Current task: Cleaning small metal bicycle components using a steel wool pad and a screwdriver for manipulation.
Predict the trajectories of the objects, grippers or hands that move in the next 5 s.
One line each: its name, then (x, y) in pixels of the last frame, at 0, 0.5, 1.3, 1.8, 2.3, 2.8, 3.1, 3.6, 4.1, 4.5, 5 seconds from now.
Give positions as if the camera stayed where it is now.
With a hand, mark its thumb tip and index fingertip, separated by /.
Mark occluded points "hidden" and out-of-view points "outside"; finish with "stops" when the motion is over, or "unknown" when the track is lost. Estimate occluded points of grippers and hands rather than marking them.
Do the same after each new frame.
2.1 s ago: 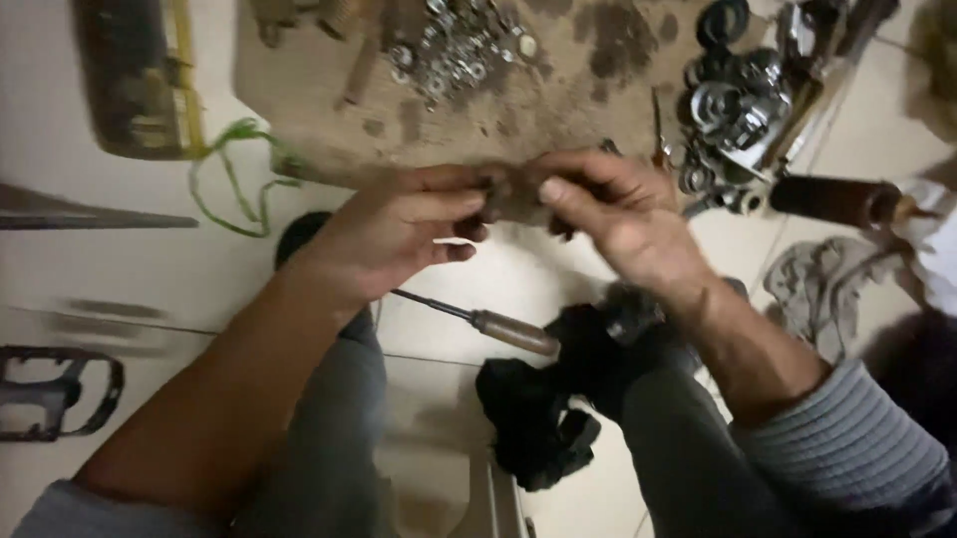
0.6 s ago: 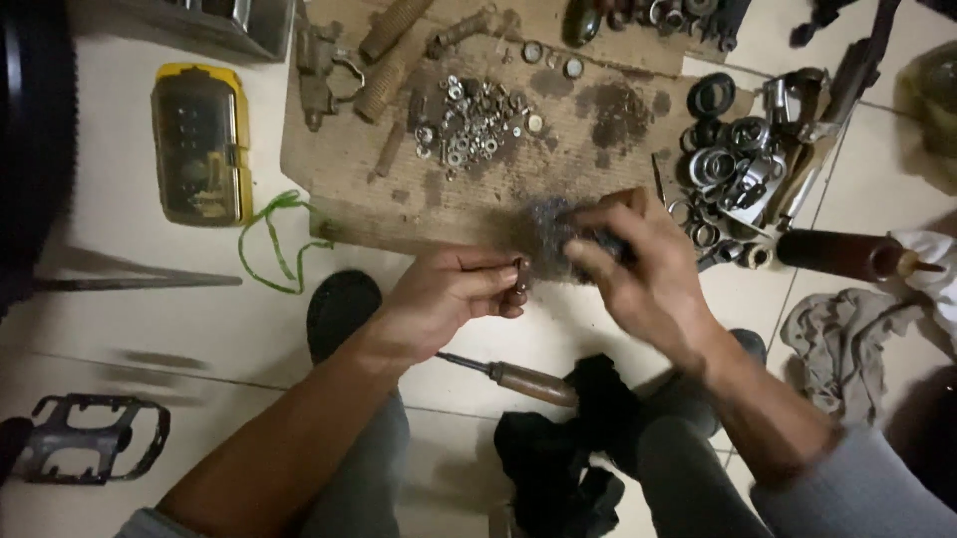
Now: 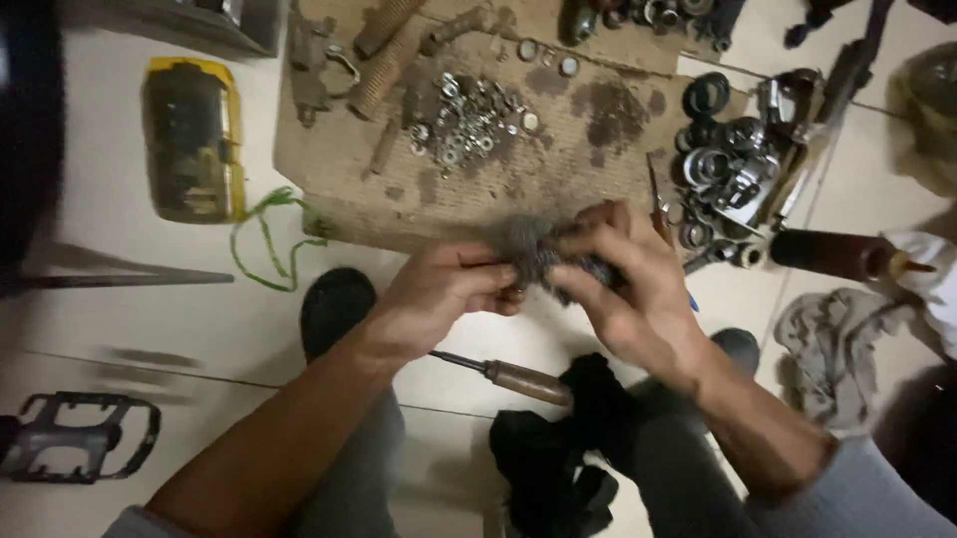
steel wool pad: (553, 259) (544, 259) (585, 230) (554, 253) (624, 240) (589, 245) (584, 246) (557, 251) (597, 228) (556, 267) (589, 239)
small metal bicycle part: (520, 282) (524, 282) (531, 280) (534, 292) (536, 267) (542, 266) (544, 277) (543, 273) (528, 263) stops
left hand: (513, 276)/(522, 266) (521, 283)/(535, 271) (519, 282)/(535, 276) (529, 283)/(545, 273) (519, 276)/(538, 239) (526, 283)/(536, 248) (519, 285)/(537, 276) (518, 279)/(537, 271) (516, 269)/(530, 269) stops
right hand: (547, 275)/(554, 259) (544, 288)/(546, 269) (576, 267)/(591, 246) (564, 281)/(569, 257) (605, 257)/(607, 216) (558, 284)/(557, 256) (565, 289)/(555, 263) (553, 284)/(558, 262) (580, 252)/(592, 220) (569, 278)/(575, 257) (587, 262)/(592, 228)

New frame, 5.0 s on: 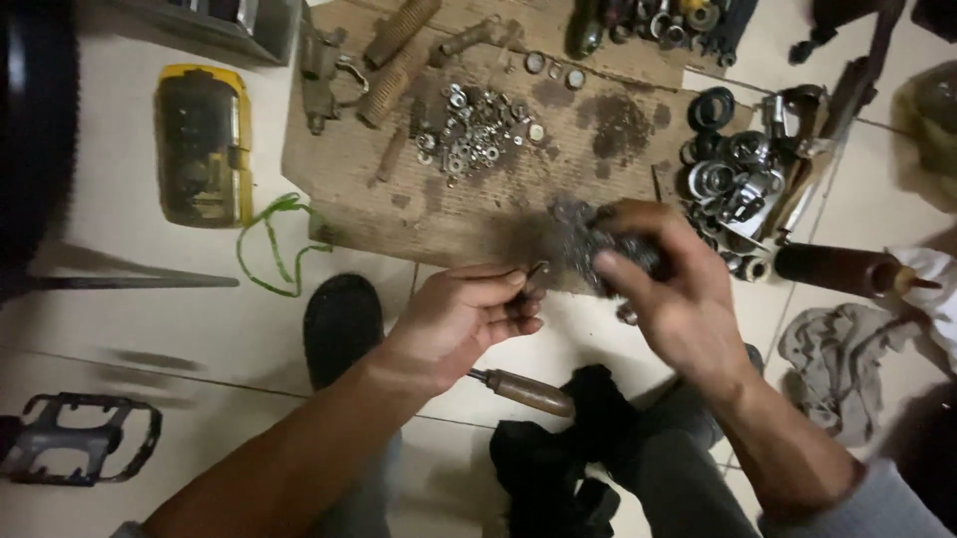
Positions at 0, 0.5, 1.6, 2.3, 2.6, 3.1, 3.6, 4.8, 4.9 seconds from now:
steel wool pad: (595, 247) (587, 260) (613, 244) (602, 252) (584, 273) (574, 274) (623, 269) (593, 257) (626, 240)
left hand: (517, 282)/(534, 281) (526, 286)/(545, 282) (527, 282)/(550, 255) (546, 302)/(558, 305) (540, 298)/(549, 299) (547, 303)/(542, 305) (558, 309)/(557, 282) (546, 291)/(561, 284) (544, 291)/(562, 278)
right hand: (593, 269)/(599, 236) (573, 291)/(579, 228) (591, 268)/(607, 229) (577, 261)/(596, 238) (573, 272)/(587, 249) (552, 284)/(570, 255) (593, 276)/(621, 251) (578, 271)/(609, 248) (600, 249)/(627, 225)

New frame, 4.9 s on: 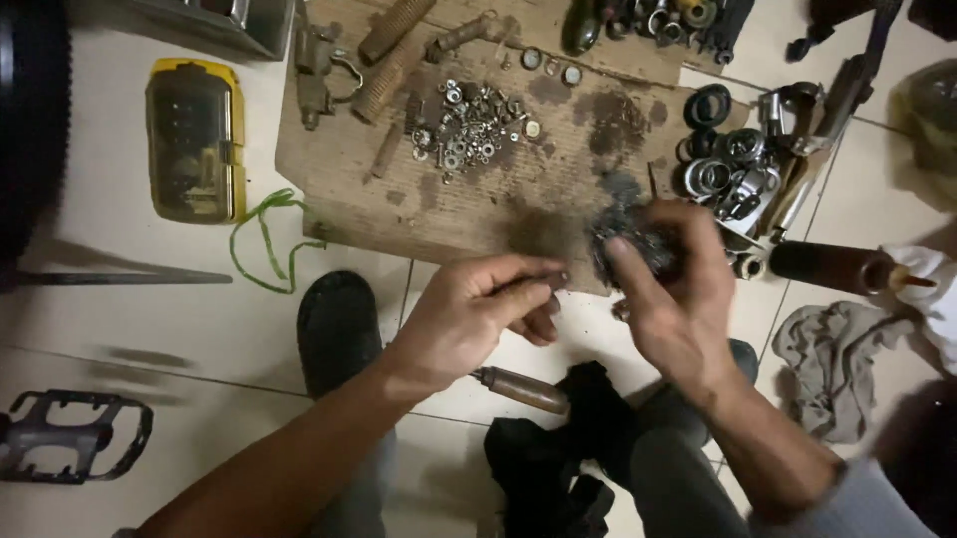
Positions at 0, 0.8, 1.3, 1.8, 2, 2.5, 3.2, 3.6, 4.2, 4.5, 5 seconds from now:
steel wool pad: (630, 239) (585, 273) (600, 268) (631, 266) (638, 255) (588, 243) (584, 280) (560, 272) (595, 249) (597, 240) (561, 274)
small metal bicycle part: (555, 279) (548, 281) (543, 281) (546, 271) (536, 264) (549, 281) (539, 265) (541, 275) (544, 287) stops
left hand: (546, 289)/(564, 277) (544, 297)/(553, 281) (535, 300)/(552, 274) (531, 292)/(555, 267) (518, 273)/(541, 249) (531, 288)/(547, 281) (527, 279)/(550, 258) (525, 292)/(550, 274) (529, 291)/(551, 285) stops
right hand: (603, 248)/(631, 225) (570, 297)/(588, 280) (589, 290)/(609, 275) (608, 282)/(626, 238) (641, 258)/(637, 202) (583, 235)/(585, 219) (579, 291)/(579, 252) (556, 291)/(561, 267) (583, 279)/(594, 262) (588, 271)/(597, 256) (573, 295)/(576, 290)

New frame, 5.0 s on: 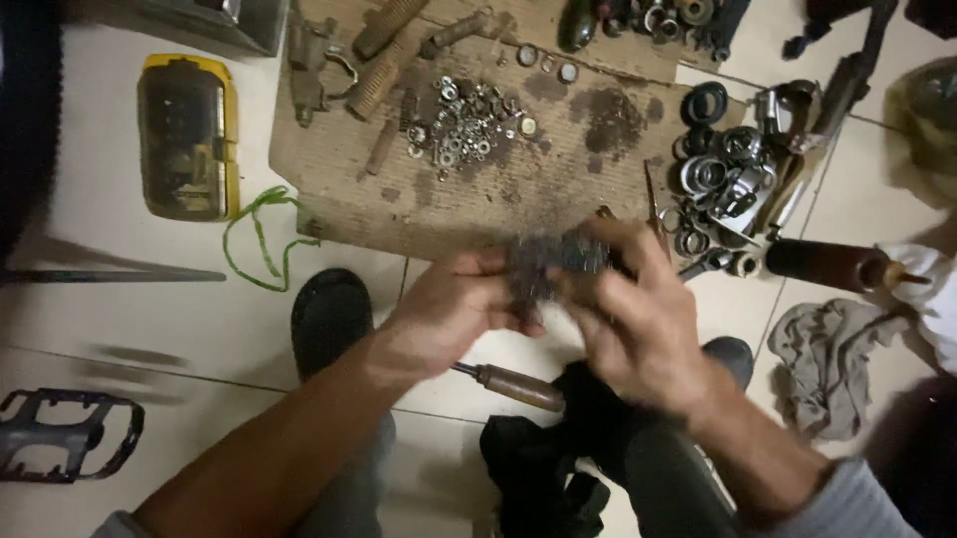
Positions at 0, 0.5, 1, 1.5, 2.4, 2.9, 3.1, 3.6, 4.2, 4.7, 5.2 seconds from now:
steel wool pad: (556, 266) (604, 237) (562, 265) (590, 239) (579, 234) (558, 282) (557, 269) (545, 295) (543, 290) (566, 267) (678, 228)
small metal bicycle part: (537, 281) (534, 282) (534, 293) (540, 286) (540, 280) hidden hidden hidden hidden (536, 298) (481, 249)
left hand: (524, 280)/(543, 278) (519, 279)/(543, 270) (524, 282)/(544, 270) (530, 288)/(549, 290) (522, 282)/(541, 283) (523, 290)/(543, 285) (517, 288)/(539, 284) (519, 294)/(540, 292) (519, 288)/(540, 285) (531, 292)/(549, 278) (469, 254)/(488, 227)
right hand: (568, 288)/(571, 282) (588, 267)/(600, 253) (560, 294)/(571, 275) (580, 261)/(593, 233) (571, 261)/(586, 243) (564, 297)/(572, 274) (562, 295)/(562, 271) (560, 310)/(560, 297) (554, 310)/(560, 286) (568, 290)/(574, 262) (701, 214)/(689, 191)

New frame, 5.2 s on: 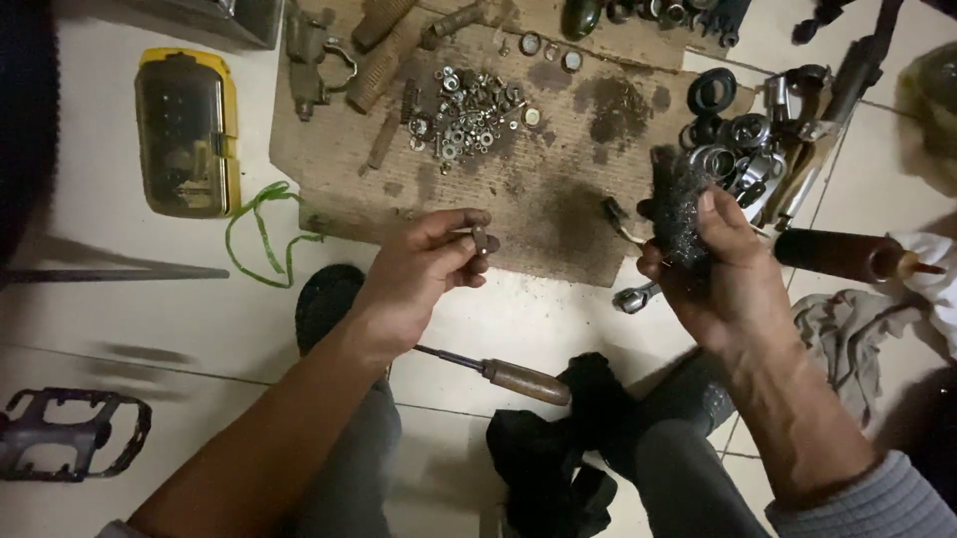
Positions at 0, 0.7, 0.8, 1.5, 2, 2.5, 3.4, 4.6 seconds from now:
steel wool pad: (680, 217) (553, 252) (555, 258) (587, 260) (575, 266) (600, 218) (589, 247) (575, 257)
small metal bicycle part: (480, 242) (508, 260) (513, 262) (537, 264) (537, 276) (549, 269) (544, 268) (537, 282)
left hand: (468, 248)/(487, 220) (516, 278)/(514, 253) (519, 275)/(515, 253) (530, 261)/(539, 250) (531, 266)/(544, 261) (542, 268)/(552, 268) (534, 270)/(545, 258) (534, 285)/(551, 273)
right hand: (703, 202)/(691, 179) (543, 283)/(543, 254) (551, 277)/(558, 245) (583, 264)/(587, 233) (562, 273)/(579, 251) (578, 236)/(601, 227) (576, 257)/(589, 224) (576, 280)/(586, 246)

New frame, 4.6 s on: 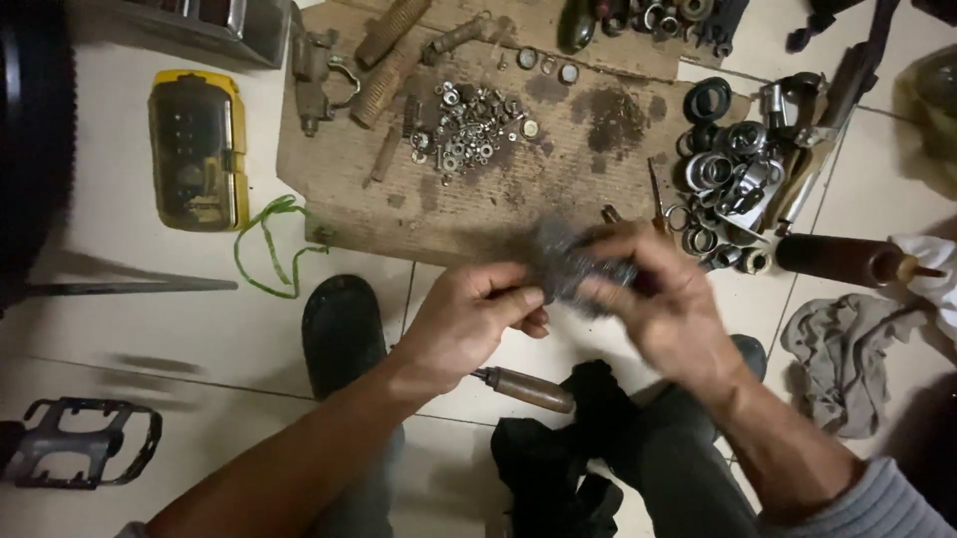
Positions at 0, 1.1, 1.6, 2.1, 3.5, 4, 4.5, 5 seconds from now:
steel wool pad: (577, 266) (595, 266) (596, 264) (631, 259) (561, 277) (599, 228) (574, 286) (601, 237)
left hand: (537, 294)/(554, 282) (531, 280)/(536, 269) (530, 279)/(531, 261) (523, 268)/(526, 254) (523, 268)/(532, 285) (534, 272)/(539, 291) (534, 270)/(545, 283) (529, 272)/(542, 277)
right hand: (578, 289)/(587, 256) (589, 305)/(590, 254) (594, 295)/(598, 245) (610, 279)/(629, 219) (561, 280)/(569, 239) (577, 250)/(594, 223) (579, 286)/(590, 256) (589, 252)/(599, 221)

